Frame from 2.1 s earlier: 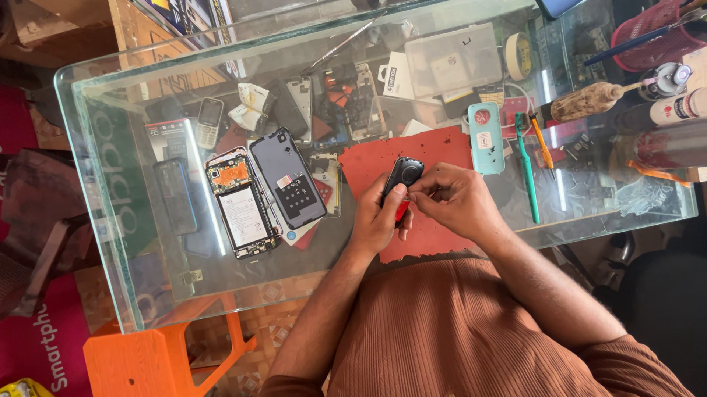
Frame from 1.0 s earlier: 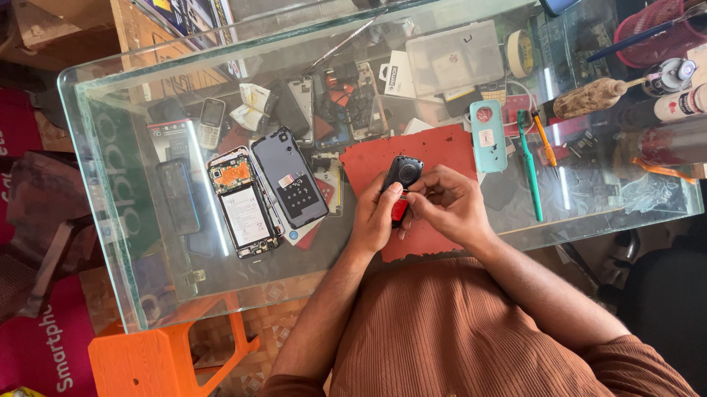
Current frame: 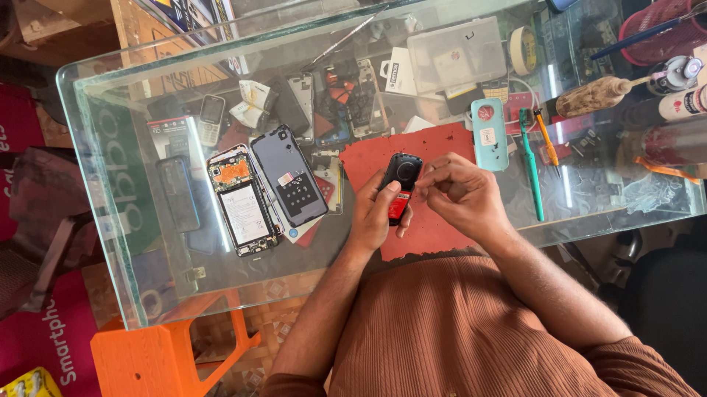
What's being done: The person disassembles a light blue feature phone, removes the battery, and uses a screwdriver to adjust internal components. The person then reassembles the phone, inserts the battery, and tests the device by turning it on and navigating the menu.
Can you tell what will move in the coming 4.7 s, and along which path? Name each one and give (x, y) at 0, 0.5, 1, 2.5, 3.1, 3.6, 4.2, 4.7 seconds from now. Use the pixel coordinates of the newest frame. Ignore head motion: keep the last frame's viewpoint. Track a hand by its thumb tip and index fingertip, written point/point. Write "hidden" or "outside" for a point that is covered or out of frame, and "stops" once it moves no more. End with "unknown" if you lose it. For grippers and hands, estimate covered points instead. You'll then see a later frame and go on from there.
left hand: (394, 183)/(409, 176) (394, 184)/(408, 176) (398, 187)/(412, 177) (397, 183)/(411, 185) (398, 184)/(412, 187) (404, 188)/(417, 188) (402, 186)/(414, 173) (403, 187)/(415, 171)
right hand: (427, 191)/(420, 185) (430, 186)/(429, 174) (419, 192)/(427, 174) stops

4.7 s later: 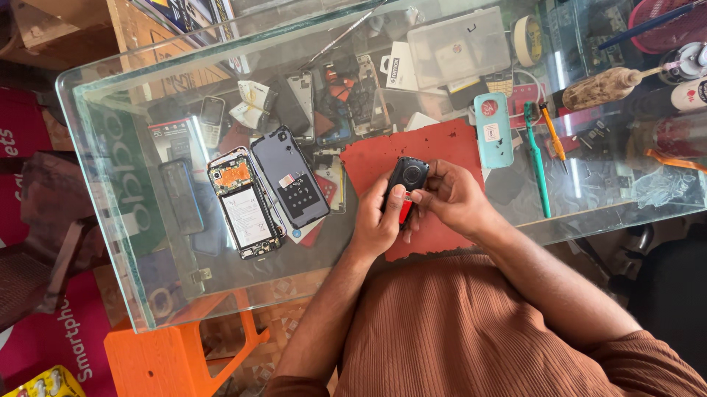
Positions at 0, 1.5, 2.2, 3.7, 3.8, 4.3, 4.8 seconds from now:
light blue feature phone: (404, 191) (403, 166) (412, 172) stops
left hand: (401, 188)/(414, 171) (390, 173)/(380, 142) (401, 181)/(398, 151) stops
right hand: (414, 193)/(413, 182) (411, 179)/(400, 166) (423, 185)/(411, 170) (424, 184)/(411, 166) stops

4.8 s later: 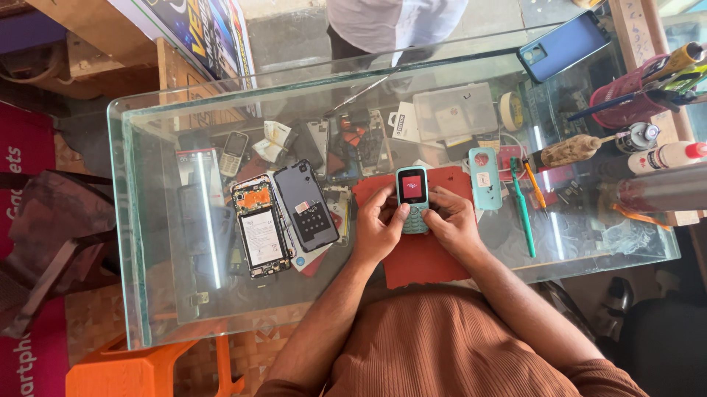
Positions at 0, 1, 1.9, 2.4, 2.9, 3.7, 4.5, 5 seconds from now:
left hand: (406, 204)/(404, 182) (409, 199)/(403, 175) (405, 191)/(407, 173) (387, 190)/(393, 180) (387, 191)/(392, 191) (396, 198)/(403, 181) (406, 205)/(404, 172) (407, 206)/(407, 173)
right hand: (424, 211)/(413, 193) (423, 201)/(417, 188) (420, 205)/(408, 188) (413, 210)/(402, 196) (409, 211)/(399, 200) (420, 206)/(406, 191) (423, 209)/(409, 190) (417, 205)/(409, 190)

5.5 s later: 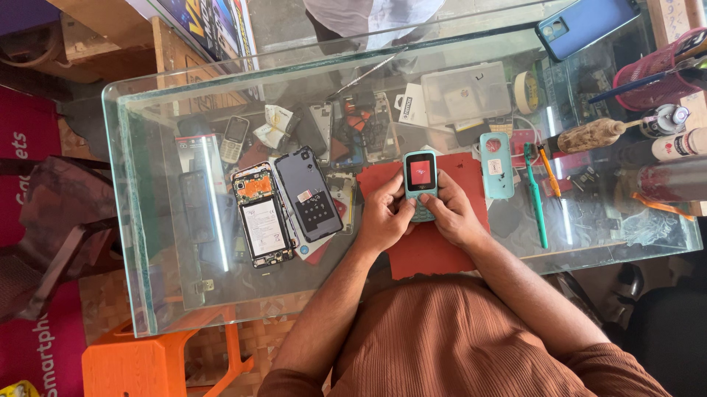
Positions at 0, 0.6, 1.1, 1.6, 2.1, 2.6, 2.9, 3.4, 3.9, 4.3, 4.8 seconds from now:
left hand: (412, 199)/(413, 161) (413, 198)/(412, 161) (413, 199)/(412, 160) (413, 198)/(410, 161) (414, 198)/(413, 163) (414, 195)/(416, 166) (414, 198)/(419, 170) (415, 198)/(414, 167) (411, 200)/(417, 178) (413, 197)/(420, 169) (407, 193)/(416, 169)

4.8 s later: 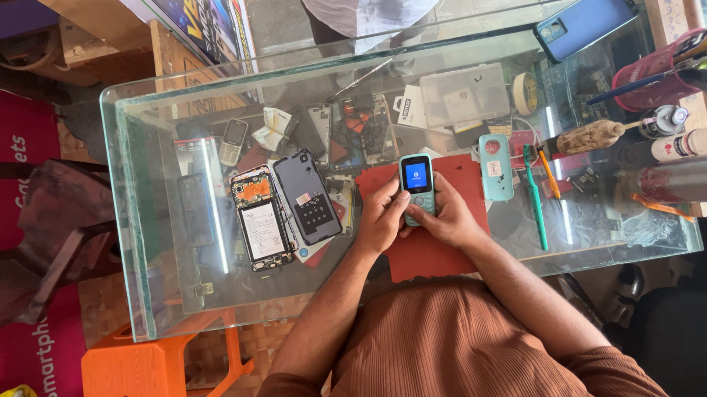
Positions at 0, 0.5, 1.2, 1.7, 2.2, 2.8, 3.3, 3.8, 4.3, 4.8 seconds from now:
light blue feature phone: (418, 190) (416, 189) (419, 190) (418, 188) (422, 192) (423, 189) (426, 187) (421, 187) (427, 203) (427, 205)
left hand: (405, 194)/(413, 170) (412, 197)/(412, 167) (406, 192)/(413, 167) (415, 195)/(401, 158) (414, 206)/(407, 168) (417, 223)/(401, 159) (425, 226)/(403, 155) (425, 223)/(400, 153) (394, 180)/(395, 164) (500, 176)/(497, 175)
right hand: (413, 203)/(410, 185) (426, 201)/(412, 188) (411, 202)/(412, 184) (420, 198)/(410, 177) (417, 199)/(409, 176) (423, 205)/(421, 163) (425, 201)/(415, 169) (432, 204)/(413, 171) (454, 224)/(434, 193) (556, 179)/(563, 164)

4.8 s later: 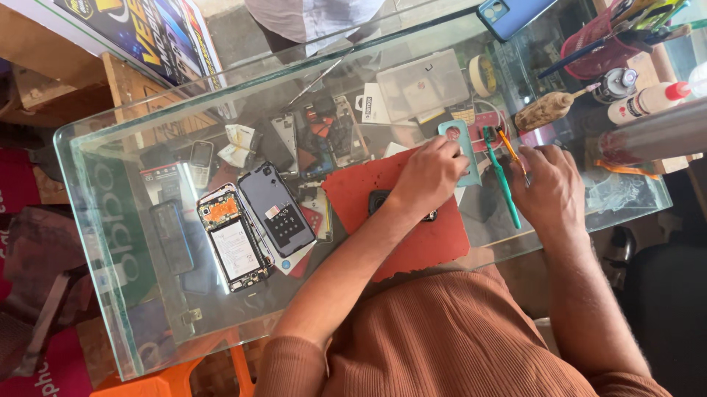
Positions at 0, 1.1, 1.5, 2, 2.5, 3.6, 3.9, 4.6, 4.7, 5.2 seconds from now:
orange screwdriver: (511, 152) (429, 205) (417, 214) (404, 217) (375, 188) (376, 187) (372, 189) (366, 187) (371, 189) (360, 190)
left hand: (463, 170)/(459, 170) (375, 221)/(352, 213) (377, 224)/(353, 216) (381, 226)/(359, 217) (348, 208)/(346, 180) (385, 227)/(354, 190) (385, 225)/(341, 185) (386, 226)/(337, 186) (385, 225)/(340, 188) (377, 220)/(340, 185)
right hand: (517, 165)/(522, 150) (418, 213)/(455, 194) (406, 222)/(441, 208) (392, 225)/(423, 213) (379, 194)/(382, 183) (366, 198)/(373, 180) (363, 203)/(372, 186) (365, 203)/(372, 183) (363, 197)/(375, 180) (361, 208)/(370, 188)

